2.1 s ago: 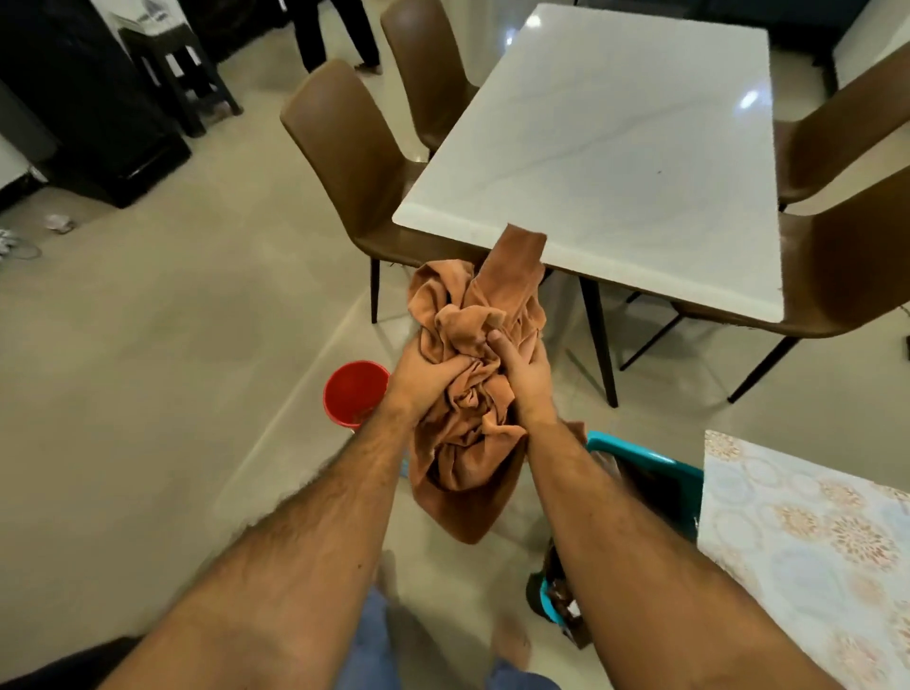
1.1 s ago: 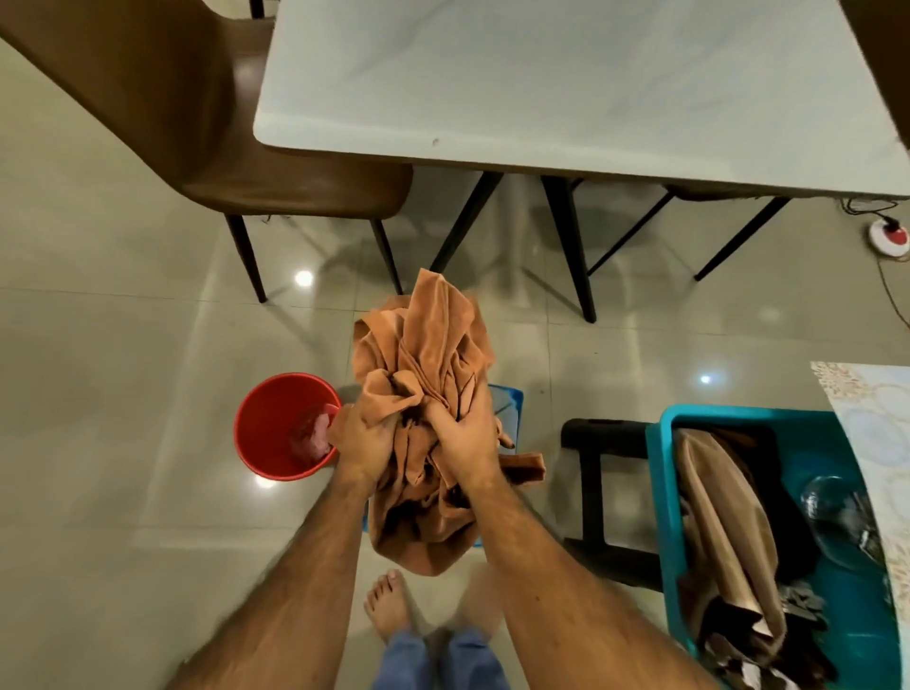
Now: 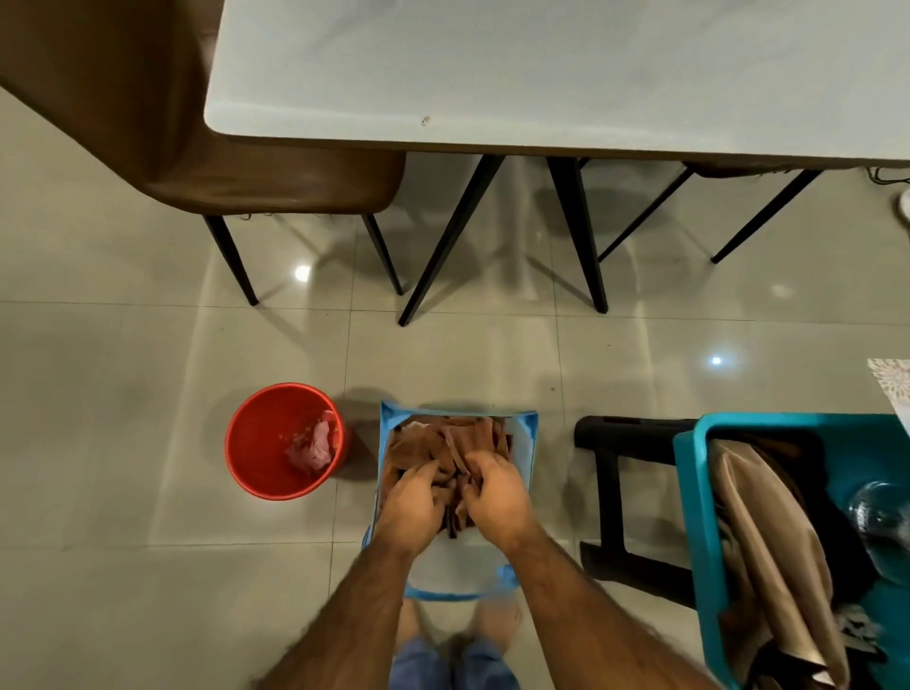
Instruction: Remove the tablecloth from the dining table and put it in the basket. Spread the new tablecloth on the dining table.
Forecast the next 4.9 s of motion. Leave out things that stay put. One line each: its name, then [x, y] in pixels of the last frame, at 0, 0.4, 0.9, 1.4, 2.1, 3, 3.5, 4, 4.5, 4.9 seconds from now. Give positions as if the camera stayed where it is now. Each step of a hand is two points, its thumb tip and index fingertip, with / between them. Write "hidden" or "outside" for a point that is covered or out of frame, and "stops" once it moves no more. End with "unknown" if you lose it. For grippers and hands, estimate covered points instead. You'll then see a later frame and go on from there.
brown and white leaf-patterned cloth: [782, 562] [782, 562] [782, 562] [782, 562] [770, 567] [851, 613] outside hidden hidden hidden
left hand: [443, 494]/[452, 472] [461, 494]/[464, 465] [701, 587]/[664, 516] outside [825, 521]/[788, 537] [907, 579]/outside outside unknown
right hand: [471, 485]/[462, 466] [480, 489]/[477, 472] [748, 608]/[742, 553] outside [832, 585]/[821, 531] outside/[908, 680] unknown

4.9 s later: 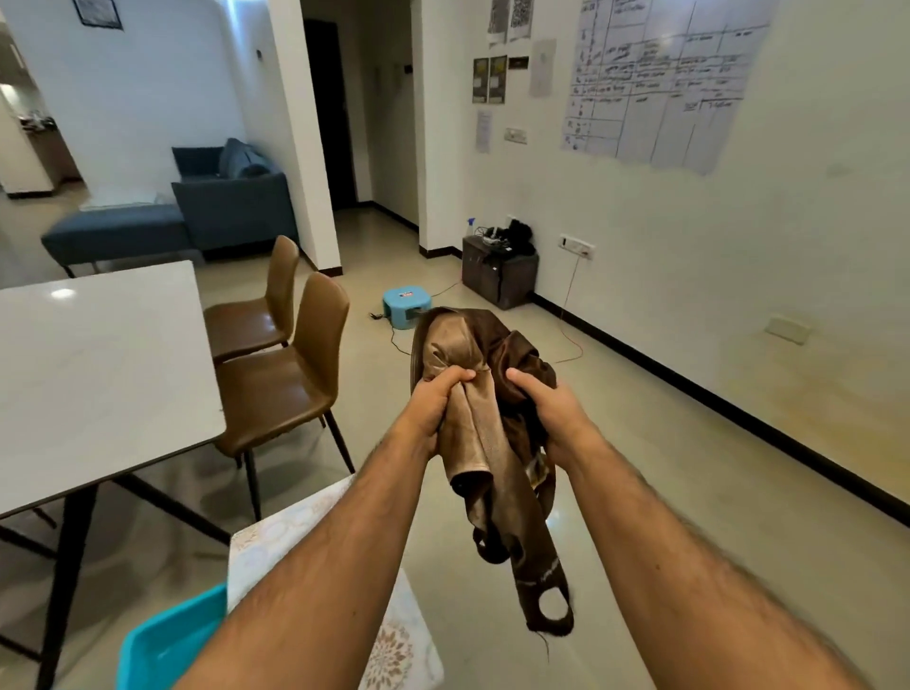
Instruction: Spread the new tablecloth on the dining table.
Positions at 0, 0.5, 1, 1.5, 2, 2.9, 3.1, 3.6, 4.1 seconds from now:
brown and white leaf-patterned cloth: [488, 434] [498, 349] [432, 303] [318, 277] [238, 265] [88, 274] [93, 287] [98, 276] [90, 280]
left hand: [472, 377]/[479, 380] [488, 306]/[488, 310] [418, 264]/[413, 271] [296, 244]/[291, 254] [208, 239]/[199, 251] [32, 264]/[15, 273] [45, 268]/[40, 278] [56, 283]/[46, 279] outside
right hand: [503, 371]/[504, 375] [507, 309]/[504, 312] [428, 269]/[421, 274] [310, 246]/[302, 249] [223, 234]/[219, 236] [63, 213]/[61, 212] [64, 228]/[63, 227] [69, 221]/[79, 229] [79, 225]/[83, 224]

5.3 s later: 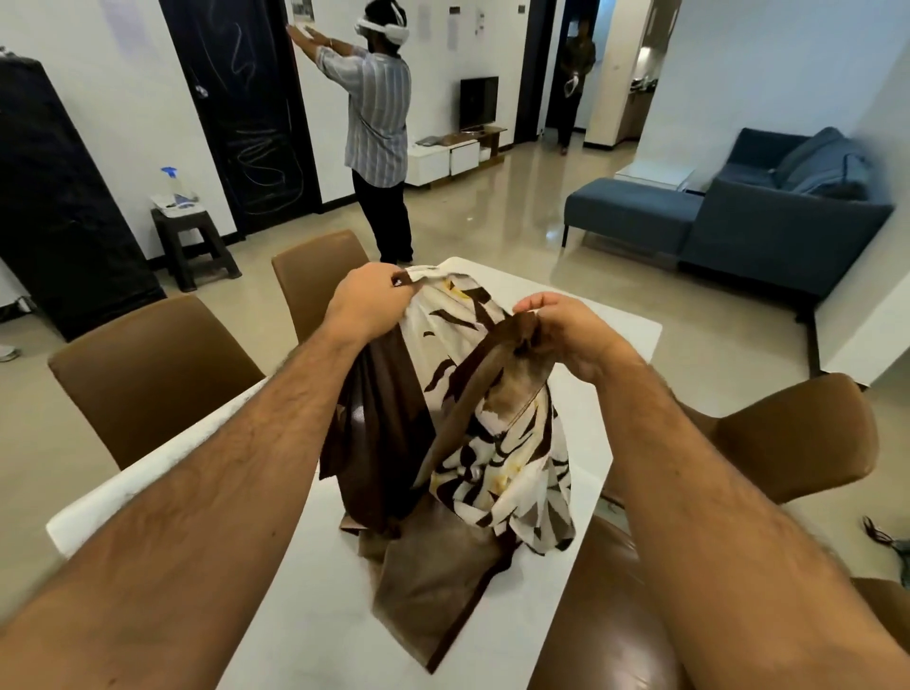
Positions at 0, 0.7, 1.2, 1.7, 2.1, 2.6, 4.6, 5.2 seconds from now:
brown and white leaf-patterned cloth: [448, 434] [438, 445] [448, 444] [424, 397] [450, 399] [464, 441] [450, 331] [437, 396]
left hand: [422, 276]/[411, 300] [401, 324]/[383, 285] [319, 270]/[324, 269] [256, 253]/[254, 279] [284, 255]/[314, 270] [331, 292]/[349, 300] [346, 295]/[350, 291] unknown
right hand: [531, 325]/[515, 315] [549, 334]/[553, 337] [589, 365]/[583, 365] [638, 254]/[624, 262] [640, 244]/[626, 250] [603, 285]/[589, 283] [551, 328]/[557, 332] unknown

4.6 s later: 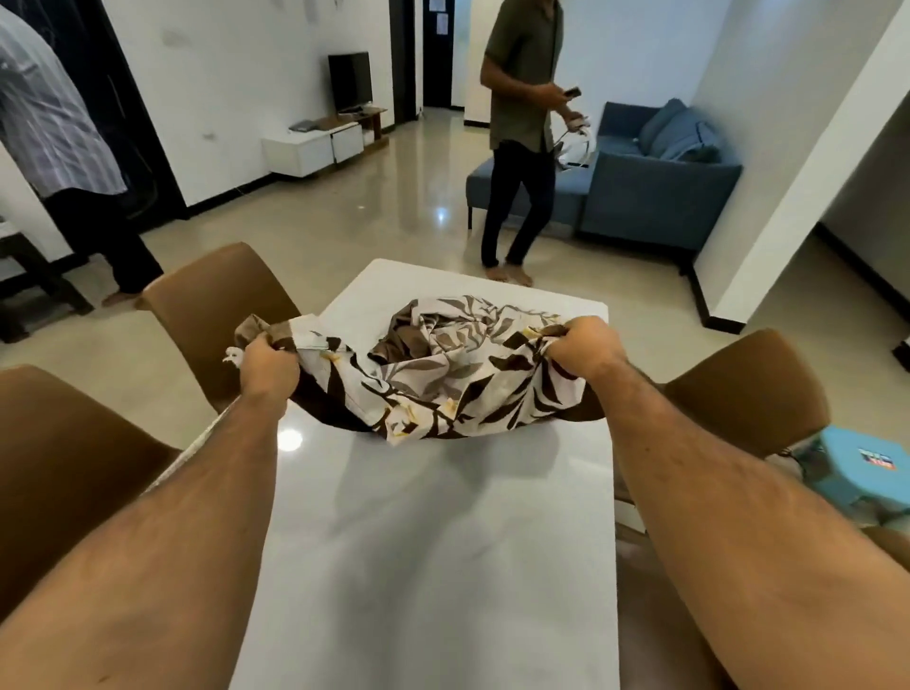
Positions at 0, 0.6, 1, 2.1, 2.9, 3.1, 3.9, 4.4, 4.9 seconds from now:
brown and white leaf-patterned cloth: [434, 370] [429, 451] [426, 502] [409, 527] [402, 526] [379, 521] [382, 562] [377, 557] [397, 551]

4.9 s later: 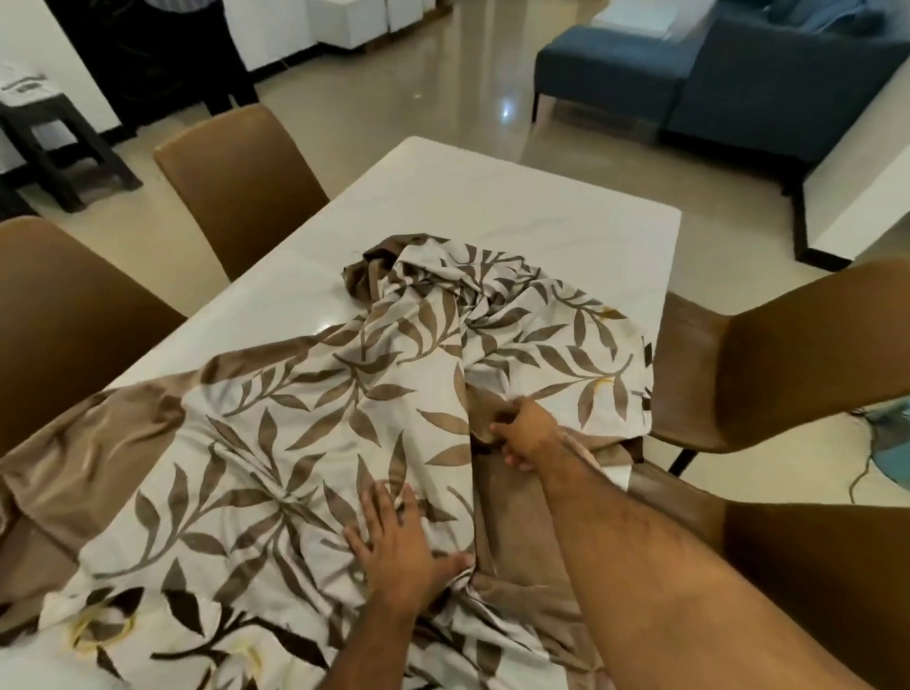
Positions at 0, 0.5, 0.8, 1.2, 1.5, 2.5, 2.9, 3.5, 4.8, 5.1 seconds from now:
brown and white leaf-patterned cloth: [384, 448] [383, 462] [386, 459] [376, 487] [399, 538] [362, 591] [366, 586] [414, 548] [502, 550] [562, 516]
left hand: [474, 544]/[399, 478] [426, 562]/[352, 494] [480, 539]/[463, 532] outside/[445, 624] outside outside outside [549, 606]/[451, 584] [628, 534]/[572, 528] [672, 417]/[625, 410]
right hand: [498, 421]/[511, 411] [563, 325]/[580, 323] [561, 407]/[566, 410] [491, 570]/[504, 551] [483, 662]/[478, 647] outside/[457, 689] [498, 643]/[492, 554] [587, 458]/[574, 414] [660, 336]/[642, 327] [656, 330]/[637, 314]

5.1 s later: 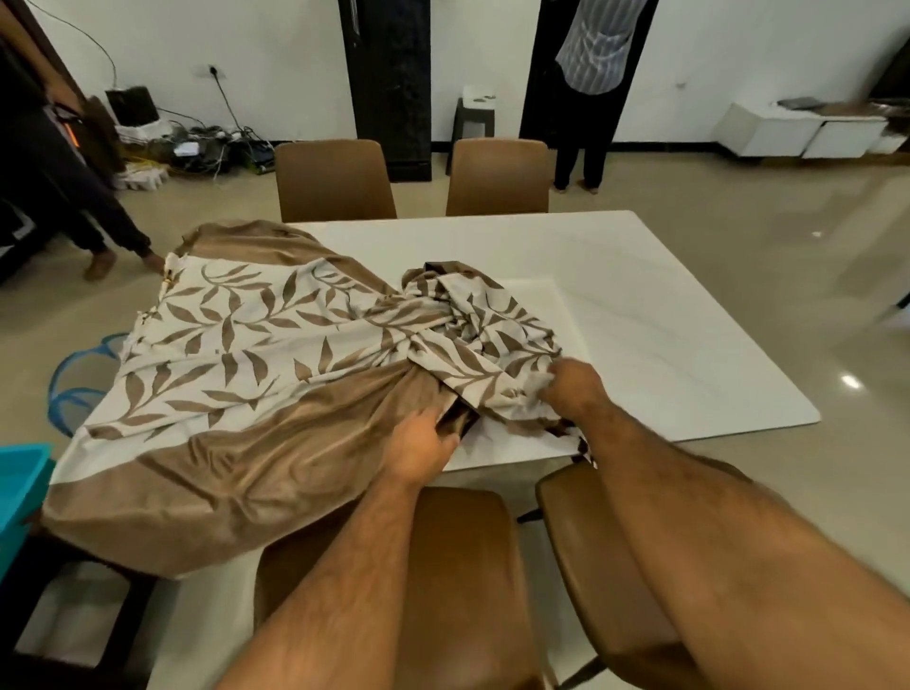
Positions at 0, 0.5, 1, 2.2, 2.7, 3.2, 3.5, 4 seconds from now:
brown and white leaf-patterned cloth: [313, 370] [414, 375] [482, 361] [727, 285] [713, 251] [607, 229] [618, 192] [647, 209]
left hand: [456, 433]/[442, 405] [644, 436]/[624, 407] [649, 403]/[638, 387] [759, 318]/[758, 309] [716, 260]/[726, 254] [673, 218]/[653, 216] [655, 241]/[632, 246] [698, 213]/[672, 246]
right hand: [538, 396]/[548, 382] [604, 404]/[591, 385] [656, 412]/[651, 440] [742, 341]/[733, 352] [697, 324]/[671, 320] [605, 280]/[602, 284] [577, 132]/[593, 136] [638, 209]/[625, 214]

